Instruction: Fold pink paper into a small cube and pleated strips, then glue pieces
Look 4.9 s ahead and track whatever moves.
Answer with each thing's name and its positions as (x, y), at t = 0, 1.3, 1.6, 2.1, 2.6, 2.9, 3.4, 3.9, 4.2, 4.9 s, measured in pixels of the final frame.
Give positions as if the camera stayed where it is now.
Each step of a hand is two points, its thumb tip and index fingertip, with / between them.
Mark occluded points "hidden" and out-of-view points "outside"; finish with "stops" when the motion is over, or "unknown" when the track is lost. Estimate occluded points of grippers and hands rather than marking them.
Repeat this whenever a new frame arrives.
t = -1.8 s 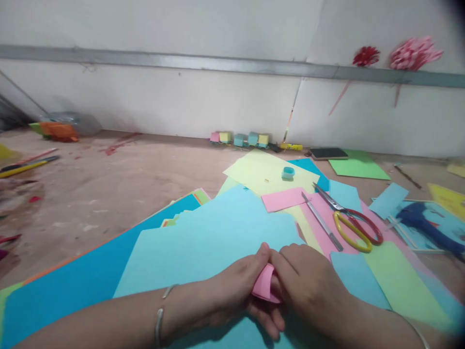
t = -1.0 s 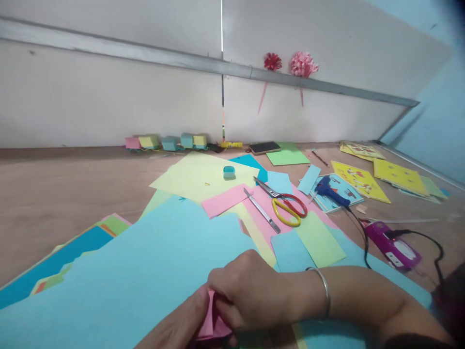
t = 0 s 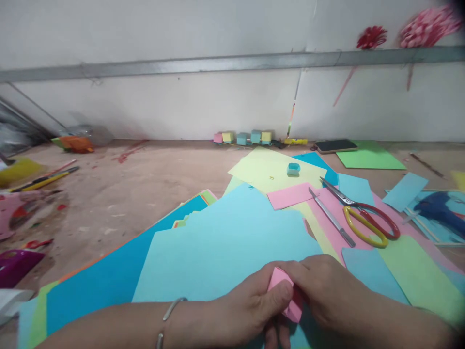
small pink paper cube: (285, 294) (276, 272) (288, 239) (259, 168) stops
pink paper strip: (290, 196) (290, 196) (290, 196) (290, 196) (288, 194) (286, 185) (285, 236) (276, 252) (269, 275) (273, 259)
silver craft knife: (332, 217) (332, 217) (332, 217) (332, 217) (332, 217) (332, 217) (332, 217) (332, 217) (332, 217) (318, 231)
left hand: (296, 275)/(297, 294) (305, 321)/(293, 297) (300, 329)/(298, 300) (284, 332)/(301, 318) (285, 325)/(300, 320) (285, 279)/(292, 274) (271, 243)/(268, 240) (261, 242)/(265, 244) (253, 248)/(265, 244) (255, 233)/(256, 232)
right hand: (293, 298)/(282, 297) (279, 270)/(280, 275) (293, 246)/(293, 248) (279, 187)/(272, 180) (295, 207)/(291, 211) (288, 197)/(286, 202) (295, 224)/(295, 227) (323, 262)/(331, 279) (416, 245)/(406, 251) (357, 238)/(335, 237)

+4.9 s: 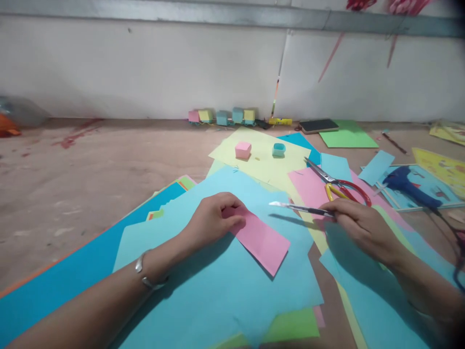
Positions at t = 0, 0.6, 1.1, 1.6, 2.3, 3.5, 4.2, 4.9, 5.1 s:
pink paper strip: (260, 239) (252, 239) (243, 229) (243, 222) (244, 227) (262, 250) (262, 261) (270, 246) (270, 245)
silver craft knife: (304, 208) (305, 239) (293, 253) (286, 257) (284, 261) (320, 202) (338, 197) stops
left hand: (241, 216)/(242, 216) (239, 212)/(244, 202) (269, 277)/(283, 237) (270, 270)/(288, 241) (269, 269)/(287, 240) (251, 227)/(267, 202) (250, 217)/(257, 208) (252, 212)/(251, 209) (251, 211)/(249, 208)
right hand: (338, 212)/(318, 212) (331, 226)/(318, 237) (309, 240)/(297, 238) (302, 256)/(285, 249) (304, 265)/(292, 257) (337, 212)/(323, 195) (309, 244)/(302, 248) (313, 235)/(301, 233) (299, 248)/(294, 231)

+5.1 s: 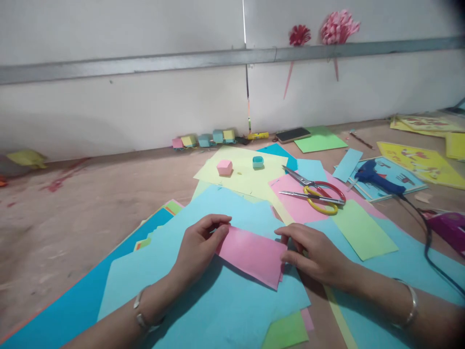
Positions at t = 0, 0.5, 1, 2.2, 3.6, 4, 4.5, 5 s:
pink paper strip: (251, 255) (263, 251) (247, 238) (240, 226) (237, 257) (238, 253) (244, 237) (244, 229)
left hand: (230, 225)/(231, 222) (230, 231)/(236, 232) (212, 222)/(217, 225) (215, 234)/(213, 236) (229, 249)/(233, 239) (221, 247)/(233, 241) (234, 237)/(233, 222) (225, 235)/(227, 239)
right hand: (278, 253)/(274, 237) (287, 232)/(281, 226) (272, 217)/(270, 222) (269, 217)/(266, 222) (263, 255)/(251, 261) (255, 243)/(253, 247) (262, 227)/(260, 233) (259, 225)/(258, 226)

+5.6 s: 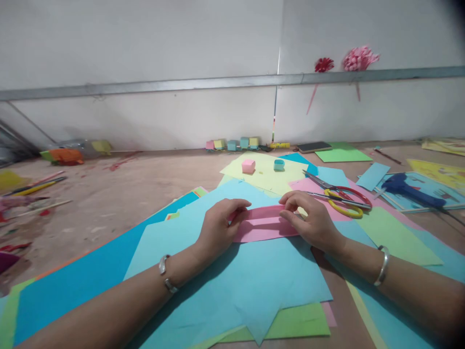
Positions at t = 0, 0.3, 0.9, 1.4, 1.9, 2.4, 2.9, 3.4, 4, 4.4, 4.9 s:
pink paper strip: (263, 212) (262, 215) (265, 214) (264, 221) (265, 222) (265, 223) (264, 224) (264, 224) (262, 224) (263, 224) (269, 223)
left hand: (243, 212)/(250, 207) (245, 212)/(251, 209) (245, 212)/(253, 214) (245, 214)/(253, 214) (246, 218)/(253, 220) (241, 222)/(252, 228) (243, 225)/(251, 225) (242, 225)/(249, 225) (240, 226)/(244, 217) (237, 224)/(246, 226) (249, 228)/(263, 231)
right hand: (283, 209)/(289, 215) (283, 209)/(280, 206) (285, 206)/(281, 204) (285, 210)/(282, 214) (290, 214)/(283, 219) (288, 216)/(282, 224) stops

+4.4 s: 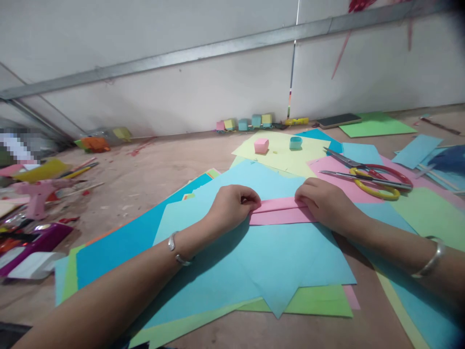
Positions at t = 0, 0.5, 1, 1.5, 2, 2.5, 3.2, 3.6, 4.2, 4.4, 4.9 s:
pink paper strip: (278, 205) (284, 203) (282, 203) (295, 203) (281, 201) (274, 204) (275, 189) (276, 195) (261, 173) (269, 179) (271, 197)
pink paper rectangle: (280, 217) (280, 217) (280, 217) (280, 217) (280, 217) (280, 217) (280, 217) (280, 217) (275, 195) (273, 207) (273, 207)
left hand: (251, 204)/(260, 206) (264, 208)/(278, 211) (272, 212)/(272, 214) (277, 214)/(282, 208) (254, 219)/(247, 231) (247, 215)/(239, 227) (261, 196)/(260, 173) (245, 182)/(247, 183) (231, 171)/(230, 172) (239, 173)/(236, 174) (241, 194)/(245, 183)
right hand: (306, 196)/(300, 204) (305, 196)/(300, 206) (294, 209)/(292, 210) (321, 218)/(319, 232) (334, 217)/(332, 230) (299, 210)/(297, 216) (304, 193)/(295, 191) (301, 190)/(291, 191) (300, 197)/(294, 201) (306, 177)/(297, 176) (307, 191)/(301, 189)

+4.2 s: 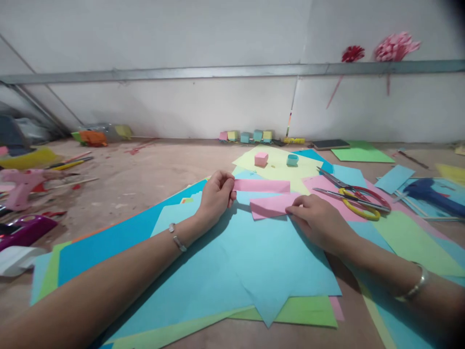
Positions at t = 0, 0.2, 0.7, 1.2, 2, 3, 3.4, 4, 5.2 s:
pink paper strip: (262, 185) (268, 192) (270, 208) (278, 209) (277, 202) (274, 205) (280, 222) (280, 229) (271, 231)
pink paper rectangle: (275, 207) (273, 217) stops
left hand: (234, 180)/(233, 181) (241, 183)/(238, 183) (242, 202)/(247, 193) (264, 219)/(271, 203) (255, 200)/(258, 205) (253, 196)/(252, 203) (261, 222)/(260, 230) (257, 235)/(263, 243) (244, 246)/(238, 258)
right hand: (295, 211)/(289, 214) (302, 193)/(294, 191) (302, 206)/(297, 203) (302, 201)/(297, 199) (297, 198)/(298, 202) (299, 199)/(296, 204) (303, 209)/(303, 217) (297, 215)/(297, 225) (298, 216)/(294, 225)

